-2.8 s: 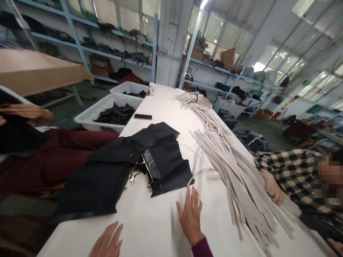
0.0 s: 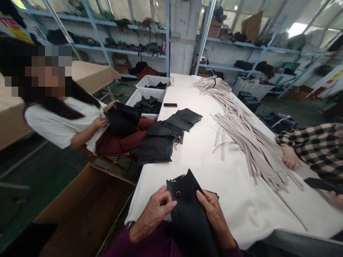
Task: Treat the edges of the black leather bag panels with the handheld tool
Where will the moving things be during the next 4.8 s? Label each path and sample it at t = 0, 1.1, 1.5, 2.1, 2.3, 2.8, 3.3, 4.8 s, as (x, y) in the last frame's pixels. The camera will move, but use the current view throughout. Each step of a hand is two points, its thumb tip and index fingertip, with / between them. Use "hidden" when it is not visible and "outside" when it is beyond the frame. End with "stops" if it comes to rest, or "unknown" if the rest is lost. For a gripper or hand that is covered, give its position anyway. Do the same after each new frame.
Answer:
black leather bag panel with gold hardware: (191, 213) (191, 228) (185, 228) (170, 218) (169, 219) (170, 213) (174, 218) (178, 217)
left hand: (176, 200)/(169, 207) (164, 193)/(162, 201) (161, 197)/(164, 202) (159, 203)/(163, 201) (158, 202)/(163, 199) (160, 200)/(164, 201) (159, 197)/(164, 199) (167, 212)/(171, 204)
right hand: (197, 191)/(192, 199) (199, 205)/(191, 209) (189, 199)/(188, 200) (172, 210)/(166, 207) (170, 209)/(166, 211) (170, 218)/(161, 210) (182, 213)/(179, 215) (176, 215)/(174, 221)

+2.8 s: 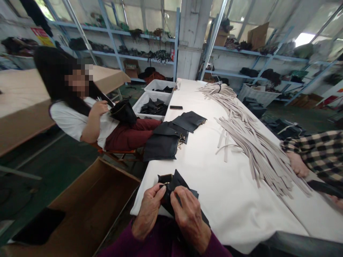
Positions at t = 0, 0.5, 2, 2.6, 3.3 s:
black leather bag panel with gold hardware: (176, 198) (179, 203) (183, 204) (181, 201) (183, 204)
left hand: (168, 186)/(171, 188) (167, 184)/(171, 187) (174, 196)/(177, 191) (175, 194)/(177, 195) (179, 194)/(178, 195)
right hand: (176, 202)/(168, 194) (187, 199)/(184, 200) (180, 202)/(179, 207) (184, 195)/(180, 198) (184, 189)/(179, 193)

